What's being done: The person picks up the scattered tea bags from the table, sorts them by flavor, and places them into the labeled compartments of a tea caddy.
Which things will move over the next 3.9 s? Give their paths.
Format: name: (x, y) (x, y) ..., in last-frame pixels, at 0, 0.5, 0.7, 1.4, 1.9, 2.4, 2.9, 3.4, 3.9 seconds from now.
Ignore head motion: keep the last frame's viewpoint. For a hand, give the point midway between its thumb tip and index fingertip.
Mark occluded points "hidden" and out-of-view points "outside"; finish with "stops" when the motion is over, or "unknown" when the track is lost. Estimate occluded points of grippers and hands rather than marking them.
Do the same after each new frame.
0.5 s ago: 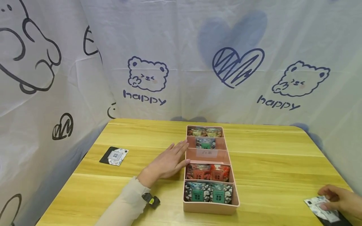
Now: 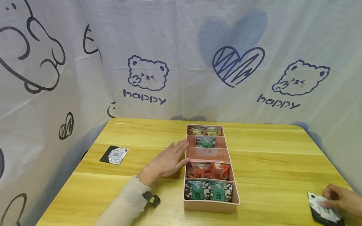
white and black tea bag: hidden (324, 201) (318, 191) (295, 170) (275, 159) (258, 153) (241, 151) (226, 148) (218, 147)

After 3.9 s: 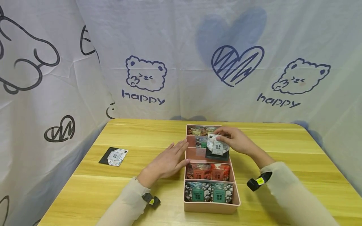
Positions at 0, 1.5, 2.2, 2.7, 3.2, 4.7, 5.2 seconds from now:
white and black tea bag: (218, 148) (216, 158) stops
right hand: (212, 135) (214, 147) (220, 152) (220, 154) (221, 159) (223, 165) (223, 165)

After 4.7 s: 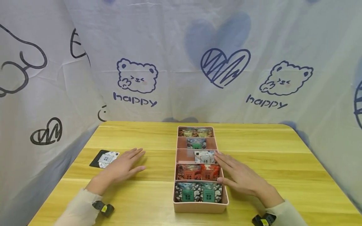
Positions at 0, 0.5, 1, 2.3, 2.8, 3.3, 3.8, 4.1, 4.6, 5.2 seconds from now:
white and black tea bag: (105, 159) (105, 159) (105, 159) (107, 160) (106, 162) (110, 161) (117, 160) (121, 157) (131, 151) (143, 146)
left hand: (146, 156) (134, 156) (127, 156) (118, 156) (119, 158) (121, 156) (124, 152) (126, 149) (133, 144) (145, 138)

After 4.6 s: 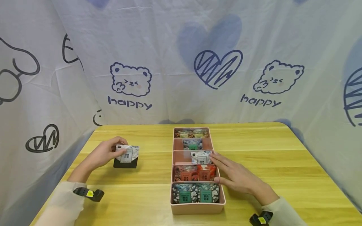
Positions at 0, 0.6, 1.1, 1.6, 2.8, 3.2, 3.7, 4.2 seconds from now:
white and black tea bag: (126, 156) (138, 151) (152, 149) (167, 146) (185, 149) (184, 153) (185, 156) hidden
left hand: (129, 147) (140, 141) (153, 139) (166, 136) (184, 138) (184, 142) (184, 147) unknown

